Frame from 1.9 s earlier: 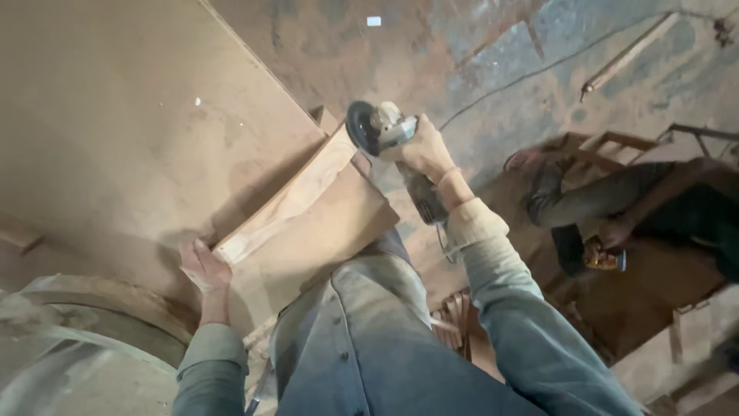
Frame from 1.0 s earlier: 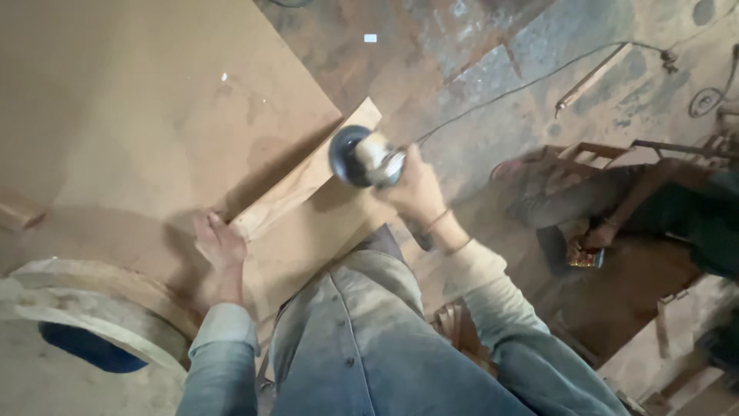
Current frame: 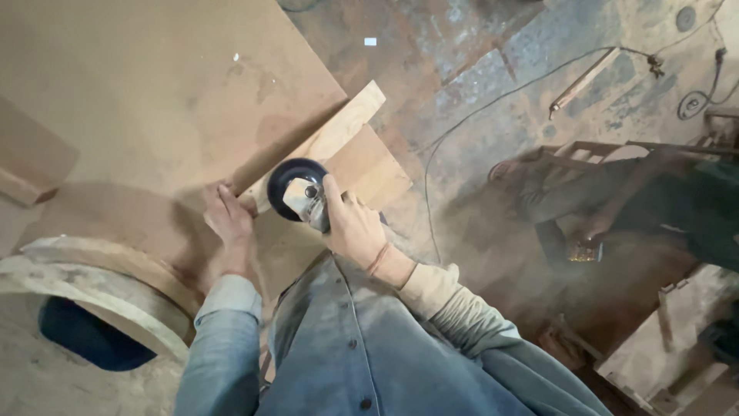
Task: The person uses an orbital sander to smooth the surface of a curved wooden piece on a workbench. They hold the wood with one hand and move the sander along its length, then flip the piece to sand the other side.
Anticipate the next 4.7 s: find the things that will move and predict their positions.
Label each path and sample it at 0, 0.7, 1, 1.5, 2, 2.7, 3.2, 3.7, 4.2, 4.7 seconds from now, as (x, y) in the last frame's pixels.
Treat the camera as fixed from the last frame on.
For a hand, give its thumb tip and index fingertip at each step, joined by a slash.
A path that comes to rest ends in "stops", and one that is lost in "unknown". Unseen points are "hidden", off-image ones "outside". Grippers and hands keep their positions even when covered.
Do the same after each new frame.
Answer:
handheld sander with black disc: (307, 199) (408, 96) (461, 121) (473, 137) (398, 140) (326, 127) (310, 108) (279, 106) (284, 110) (268, 103)
curved wooden piece: (318, 150) (305, 162) (266, 163) (245, 158) (222, 174) (171, 251) (128, 261) stops
curved wooden piece with notched end: hidden hidden hidden hidden hidden hidden hidden outside outside (166, 147)
left hand: (221, 184)/(227, 180) (226, 174)/(221, 171) (235, 202)/(250, 212) (252, 177)/(229, 184) (226, 200)/(191, 196) (159, 265)/(128, 282) (206, 240)/(178, 236) outside outside (172, 138)/(148, 133)
right hand: (315, 222)/(333, 174) (402, 118)/(423, 89) (452, 145)/(480, 115) (460, 163)/(492, 135) (394, 170)/(414, 126) (331, 154)/(334, 104) (317, 141)/(326, 86) (285, 133)/(294, 85) (288, 134)/(298, 89) (279, 134)/(285, 84)

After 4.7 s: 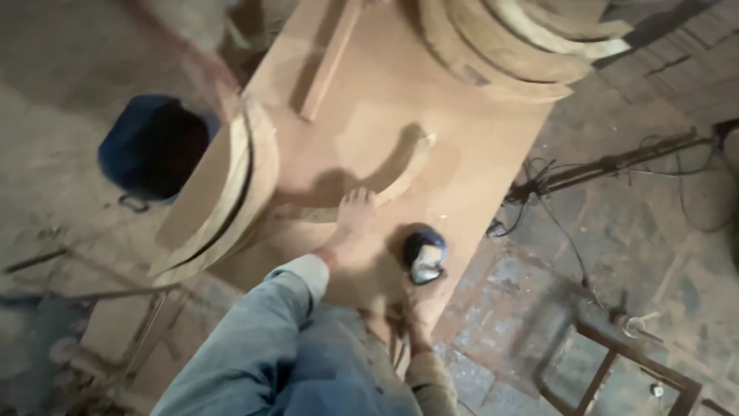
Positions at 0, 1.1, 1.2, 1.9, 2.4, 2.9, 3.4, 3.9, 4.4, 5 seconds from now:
curved wooden piece with notched end: (372, 202) (349, 247) (346, 243) (343, 247) (335, 251) (335, 249) (333, 250) (339, 248) stops
left hand: (377, 203)/(375, 187) (298, 285)/(302, 266) (281, 290)/(286, 272) (260, 278)/(261, 247) (270, 278)/(258, 248) (265, 268)/(259, 254) (267, 269)/(237, 249) (288, 275)/(271, 244) (277, 273)/(264, 242) (281, 255)/(276, 254)

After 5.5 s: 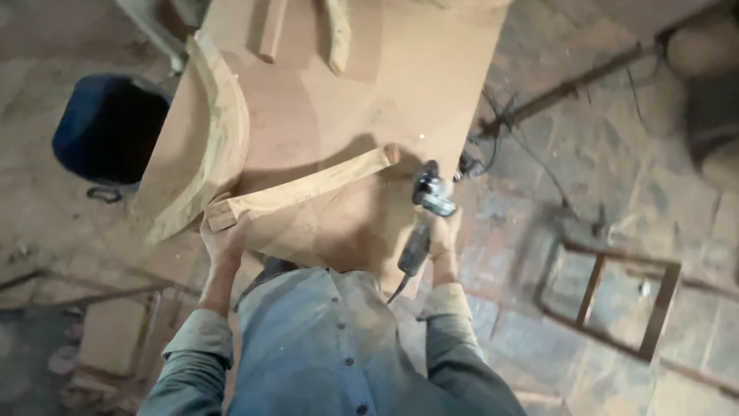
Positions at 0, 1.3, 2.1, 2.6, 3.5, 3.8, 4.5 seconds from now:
handheld sander with black disc: (430, 199) (364, 254) (387, 241) (415, 254) (411, 256) (443, 264) (402, 246)
curved wooden piece with notched end: (306, 188) (338, 236) (348, 230) (357, 229) (365, 225) (372, 225) (369, 230)
left hand: (250, 212)/(229, 193) (292, 248)/(288, 216) (296, 240)/(293, 208) (307, 244)/(302, 206) (311, 230)/(309, 194) (308, 221)/(316, 193) (322, 238)/(322, 207)
right hand: (418, 203)/(438, 193) (347, 268)/(382, 254) (374, 253)/(406, 243) (405, 272)/(444, 258) (404, 275)/(432, 268) (438, 279)/(462, 273) (394, 260)/(427, 249)

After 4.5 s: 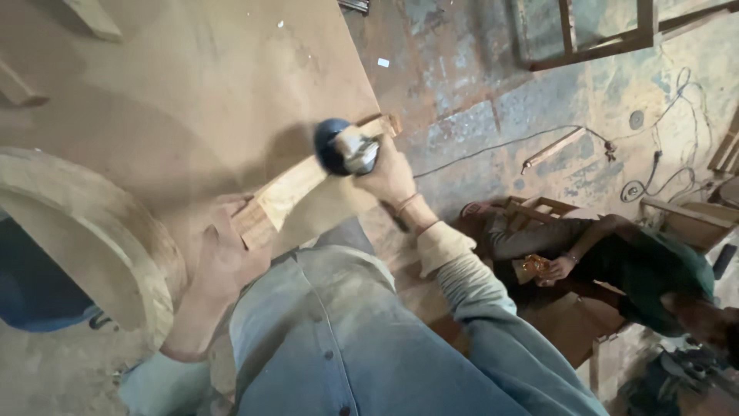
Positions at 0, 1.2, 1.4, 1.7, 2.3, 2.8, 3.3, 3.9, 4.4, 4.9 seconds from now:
handheld sander with black disc: (351, 151) (396, 147) (426, 138) (377, 158) (378, 144) (352, 161) (380, 135) (383, 126) (347, 158) (411, 123)
curved wooden piece with notched end: (303, 180) (323, 160) (332, 152) (311, 175) (306, 173) (296, 179) (306, 169) (313, 166) (300, 175) (305, 170)
left hand: (270, 225)/(239, 204) (273, 204)/(249, 185) (288, 207)/(263, 186) (276, 229)/(241, 201) (261, 229)/(233, 211) (269, 223)/(243, 197) (275, 226)/(243, 200) (277, 220)/(248, 191) (270, 214)/(244, 193) (264, 221)/(239, 193)
right hand: (355, 171)/(375, 134) (404, 169)/(418, 143) (430, 152)/(447, 129) (368, 185)/(398, 156) (391, 165)/(404, 137) (350, 192)/(367, 145) (391, 157)/(404, 126) (386, 148)/(405, 120) (346, 185)/(366, 145) (401, 147)/(429, 125)

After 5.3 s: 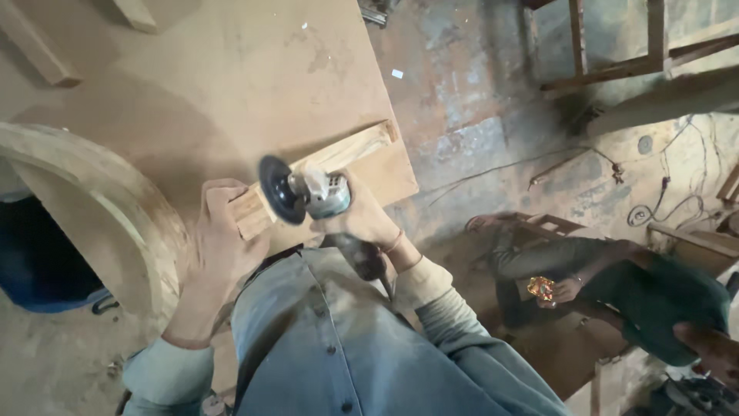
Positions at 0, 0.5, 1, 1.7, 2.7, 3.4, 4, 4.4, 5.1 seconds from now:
handheld sander with black disc: (316, 194) (374, 160) (390, 142) (392, 155) (366, 163) (336, 183) (399, 153) (455, 148) (526, 182)
curved wooden piece with notched end: (314, 165) (300, 174) (301, 175) (301, 176) (303, 186) (299, 190) (308, 179) (273, 161) (248, 170)
left hand: (264, 221)/(238, 194) (257, 220)/(230, 196) (265, 208)/(239, 185) (255, 216)/(232, 195) (273, 230)/(244, 213) (271, 233)/(247, 209) (266, 226)/(239, 208) (238, 233)/(223, 226) (172, 130)/(135, 121)
right hand: (317, 228)/(324, 182) (383, 184)/(400, 157) (382, 165)/(413, 138) (398, 178)/(416, 147) (371, 184)/(388, 153) (334, 213)/(350, 166) (404, 177)/(420, 144) (439, 171)/(478, 153) (499, 192)/(546, 185)

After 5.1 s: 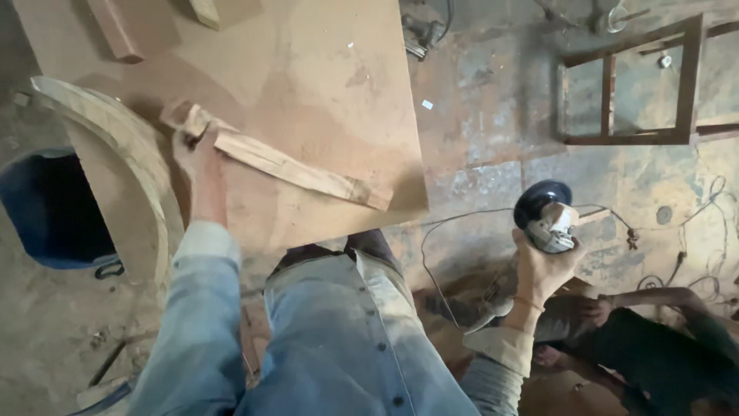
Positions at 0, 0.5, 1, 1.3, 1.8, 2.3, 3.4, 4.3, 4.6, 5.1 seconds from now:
handheld sander with black disc: (548, 223) (488, 197) (351, 210) (409, 186) (416, 186) (338, 209) (389, 188) (333, 194) (394, 191) (438, 179)
curved wooden piece with notched end: (277, 164) (312, 200) (312, 211) (328, 199) (332, 195) (316, 206) (321, 199) (303, 200) (321, 189) (332, 180)
left hand: (216, 113)/(185, 99) (265, 245)/(249, 211) (282, 242)/(264, 212) (275, 242)/(266, 211) (279, 234)/(268, 205) (282, 236)/(271, 214) (284, 224)/(269, 203) (273, 213)/(261, 185) (271, 221)/(260, 189) (277, 206)/(268, 179)
right hand: (519, 228)/(569, 229) (465, 211)/(506, 198) (348, 232)/(373, 199) (407, 208)/(433, 188) (402, 204)/(434, 188) (335, 236)/(359, 202) (386, 205)/(408, 181) (330, 220)/(364, 187) (395, 210)/(417, 191) (420, 201)/(471, 178)

